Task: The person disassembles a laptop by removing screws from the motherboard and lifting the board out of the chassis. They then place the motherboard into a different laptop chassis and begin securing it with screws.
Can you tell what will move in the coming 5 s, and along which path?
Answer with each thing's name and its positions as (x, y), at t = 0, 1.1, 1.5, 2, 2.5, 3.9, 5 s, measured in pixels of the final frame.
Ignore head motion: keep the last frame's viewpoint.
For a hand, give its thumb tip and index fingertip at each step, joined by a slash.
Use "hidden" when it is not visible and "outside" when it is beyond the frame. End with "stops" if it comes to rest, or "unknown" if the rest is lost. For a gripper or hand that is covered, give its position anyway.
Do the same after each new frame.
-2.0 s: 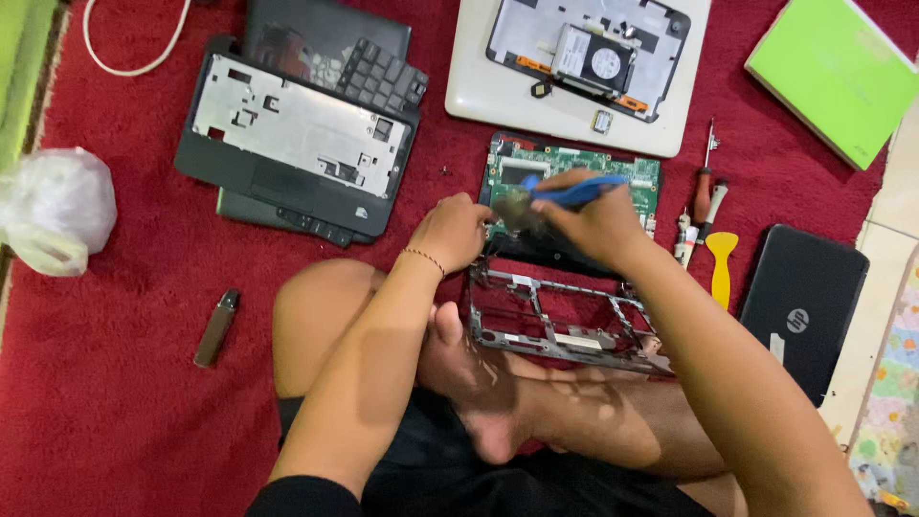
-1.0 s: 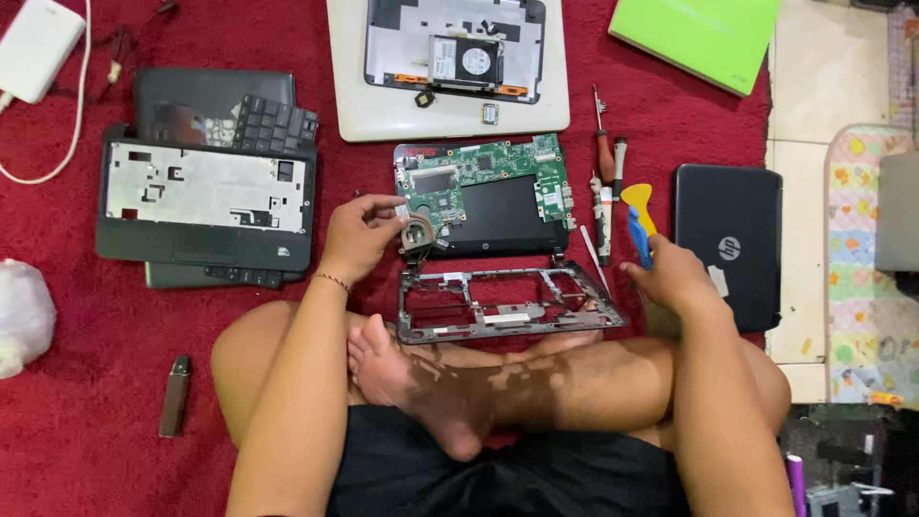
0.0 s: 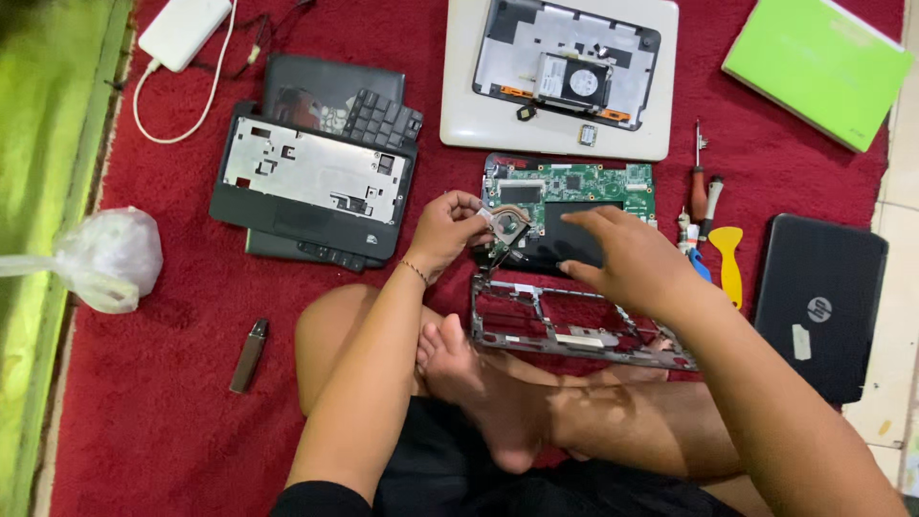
left hand: (484, 221)/(480, 208) (493, 218)/(487, 183) (486, 234)/(491, 222) (487, 246)/(490, 231) (485, 242)/(488, 231) (490, 242)/(485, 215) (495, 247)/(498, 207)
right hand: (576, 275)/(572, 234) (521, 233)/(517, 216) (548, 230)/(552, 213) (543, 229)/(543, 213) (539, 227)/(539, 217) (636, 257)/(651, 227) (541, 232)/(539, 219)

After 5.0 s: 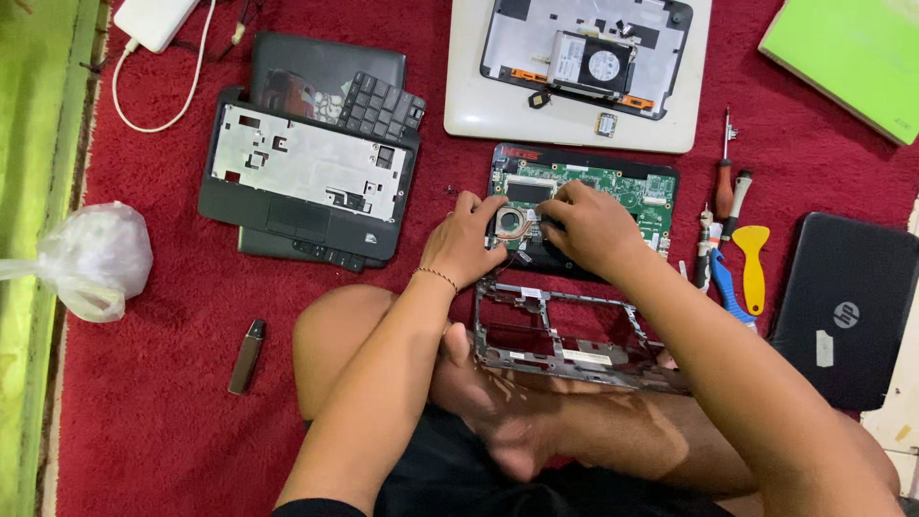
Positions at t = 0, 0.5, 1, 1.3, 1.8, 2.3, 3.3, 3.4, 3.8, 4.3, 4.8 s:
silver and black screwdriver: (704, 248) (704, 248) (704, 248) (704, 248) (716, 249) (678, 222) (585, 229) (584, 229) (583, 228) (579, 230) (570, 224)
left hand: (500, 246)/(504, 203) (499, 243)/(500, 201) (499, 246)/(499, 199) (502, 249)/(498, 198) (511, 247)/(521, 217) (505, 239)/(517, 216) stops
right hand: (550, 230)/(548, 215) (544, 224)/(543, 212) (583, 211)/(581, 185) (729, 247)/(742, 231) (693, 275)/(711, 267) (709, 218)/(710, 213) (583, 232)/(595, 221) (583, 233)/(595, 222) (582, 233)/(596, 221) (578, 232)/(590, 223) (573, 233)/(588, 217)

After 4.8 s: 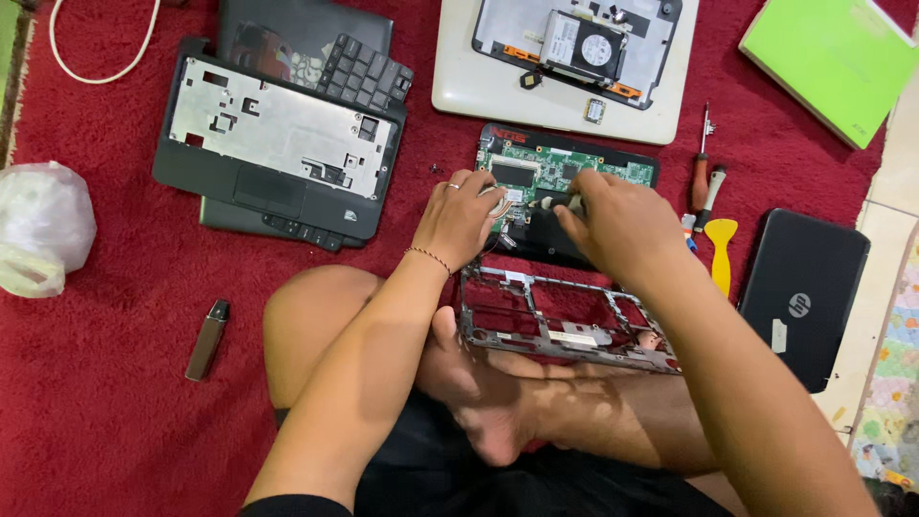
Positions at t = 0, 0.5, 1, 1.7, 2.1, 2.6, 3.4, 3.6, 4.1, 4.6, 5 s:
silver and black screwdriver: (569, 204) (547, 200) (543, 199) (541, 197) (542, 197) (541, 201) (572, 196) (570, 195) (561, 195) (566, 198) (553, 192)
left hand: (487, 223)/(500, 199) (488, 223)/(501, 193) (486, 220)/(500, 192) (473, 210)/(476, 166) (476, 211)/(479, 175) (476, 212)/(485, 178) (489, 215)/(488, 184) stops
right hand: (564, 216)/(578, 201) (551, 213)/(566, 184) (554, 202)/(575, 188) (552, 201)/(568, 186) (553, 199)/(572, 185) (562, 198)/(578, 187) (561, 199)/(572, 179) (551, 195)/(571, 174) (559, 199)/(574, 181) (560, 207)/(571, 195) (544, 191)/(558, 182)

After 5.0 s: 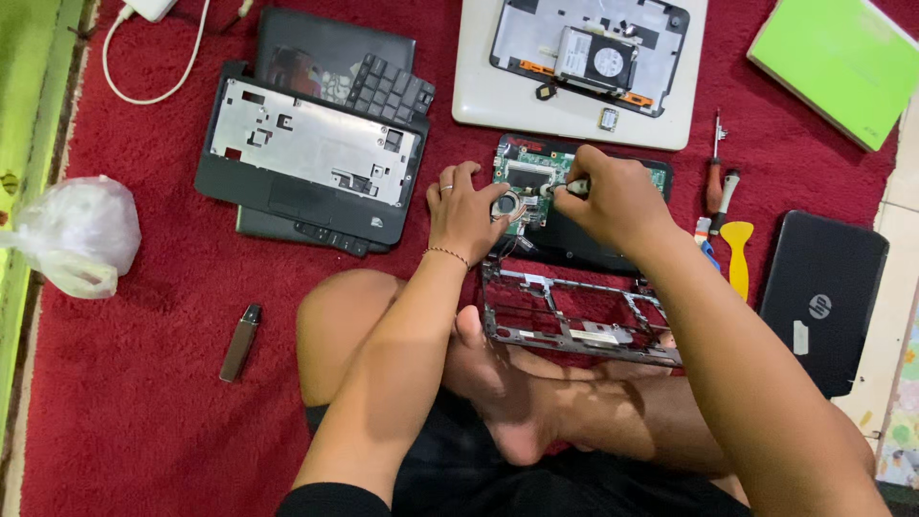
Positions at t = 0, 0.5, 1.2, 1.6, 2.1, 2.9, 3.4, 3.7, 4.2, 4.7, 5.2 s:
silver and black screwdriver: (574, 187) (570, 186) (557, 186) (525, 184) (525, 186) (527, 183) stops
right hand: (561, 193)/(574, 184) (560, 193)/(572, 184) (554, 198)/(566, 180) (537, 174)/(566, 172) (541, 187)/(560, 168) (547, 173)/(566, 165) (548, 173)/(566, 168) (535, 180)/(557, 153) (542, 176)/(562, 159) (551, 177)/(570, 154) (544, 184)/(546, 161)

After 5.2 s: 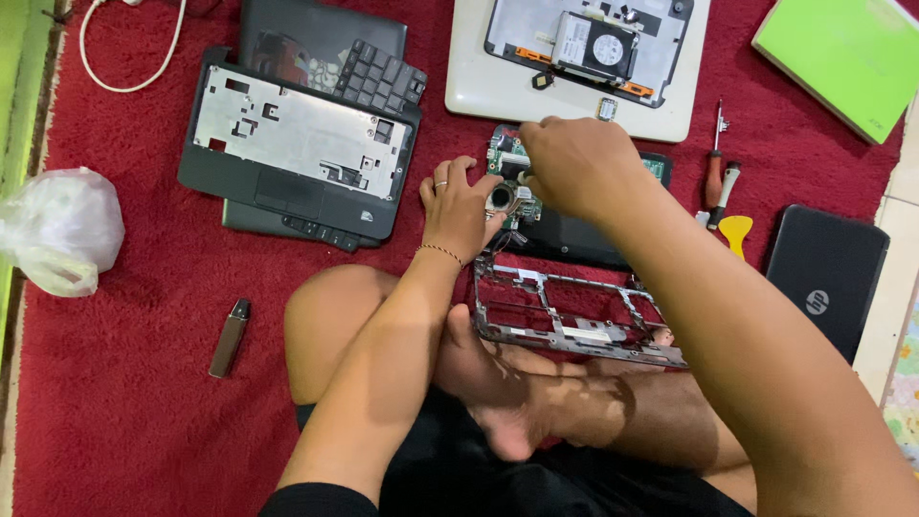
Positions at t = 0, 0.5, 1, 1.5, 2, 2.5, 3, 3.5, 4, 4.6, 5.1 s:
green motherboard: (515, 158) (515, 158) (515, 158) (515, 158) (515, 158) (515, 158) (515, 158) (528, 169) (522, 191) stops
silver and black screwdriver: (526, 177) (529, 176) (729, 217) (658, 204) stops
metal tweezers: hidden hidden (700, 278) (700, 278) (701, 273) (848, 252) (812, 274) (798, 230) (768, 214) (757, 204) (751, 201)
black laptop screen with hinged chassis frame: (563, 269) (563, 269) (563, 269) (563, 269) (563, 269) (563, 269) (571, 263) (579, 268) (588, 263) stops
left hand: (500, 218)/(498, 184) (501, 217)/(499, 182) (504, 219)/(502, 184) (502, 219)/(502, 179) (512, 228)/(521, 193) (501, 205)/(507, 181) (482, 229)/(477, 208) (485, 226)/(472, 205) (507, 196)/(507, 160) (506, 190)/(513, 161) (504, 189)/(510, 162)
right hand: (540, 179)/(543, 155) (540, 184)/(551, 166) (741, 246)/(749, 222) (677, 263)/(682, 246) (666, 289)/(677, 285) (748, 230)/(751, 239) (713, 250)/(700, 266) (713, 222)/(703, 200) (675, 209)/(687, 209) (673, 210)/(681, 219) (671, 209)/(680, 219)

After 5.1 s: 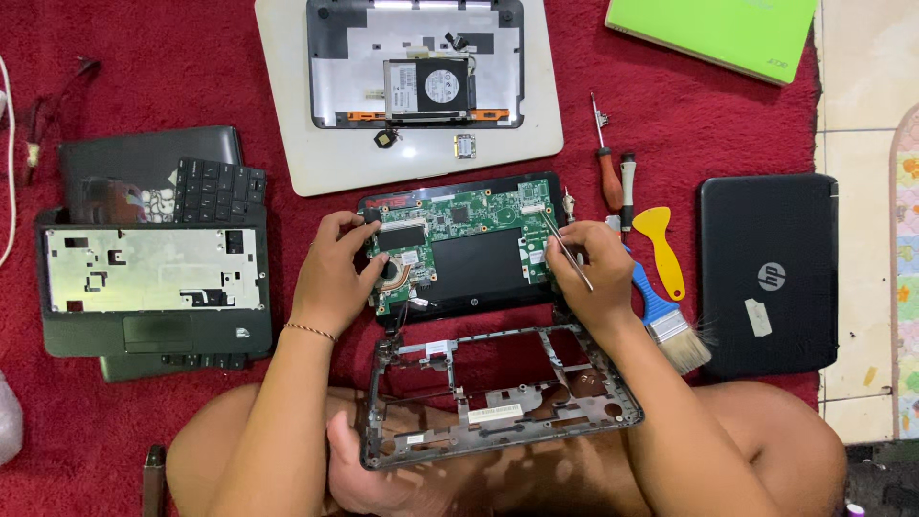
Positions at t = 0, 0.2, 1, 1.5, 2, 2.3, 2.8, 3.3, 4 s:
right hand: (549, 239)/(560, 248) (545, 240)/(556, 248) (546, 238)/(553, 245) (551, 238)/(560, 244) (546, 241)/(552, 243) (546, 238)/(553, 242) (545, 237)/(551, 238) (532, 237)/(538, 239) (531, 232)/(539, 236)

